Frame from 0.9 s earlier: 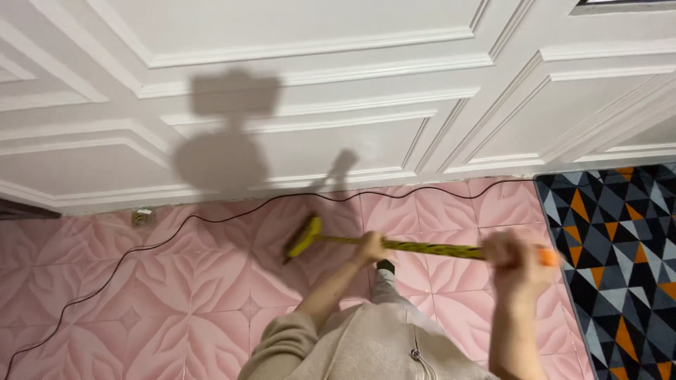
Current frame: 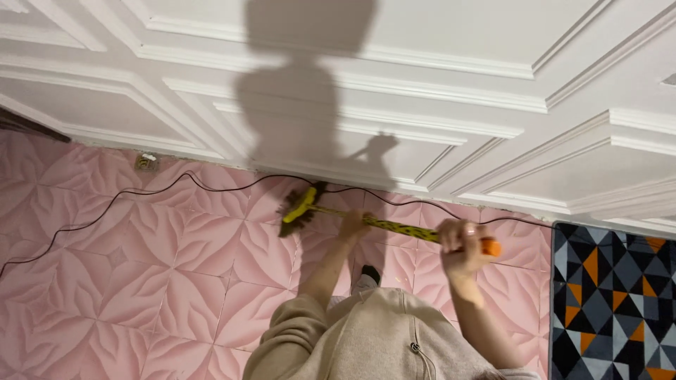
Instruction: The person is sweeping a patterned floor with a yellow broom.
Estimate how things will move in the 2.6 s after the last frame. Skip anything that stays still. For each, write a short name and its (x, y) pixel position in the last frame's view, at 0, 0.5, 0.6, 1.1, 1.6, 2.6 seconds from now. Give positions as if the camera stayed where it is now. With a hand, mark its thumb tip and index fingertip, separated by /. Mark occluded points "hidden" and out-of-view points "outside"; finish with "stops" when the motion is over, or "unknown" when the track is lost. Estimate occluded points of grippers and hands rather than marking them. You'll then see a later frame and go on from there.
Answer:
yellow broom with patterned handle: (389, 225) (400, 234) (424, 252) (413, 264) (333, 266) (271, 331)
left hand: (371, 223)/(375, 221) (387, 227)/(382, 234) (412, 243)/(402, 251) (400, 254)/(394, 260) (322, 250)/(317, 250) (270, 293)/(270, 293)
right hand: (468, 229)/(468, 245) (534, 249)/(528, 272) (593, 280)/(585, 299) (518, 302)/(514, 304) (399, 310)/(404, 316) outside

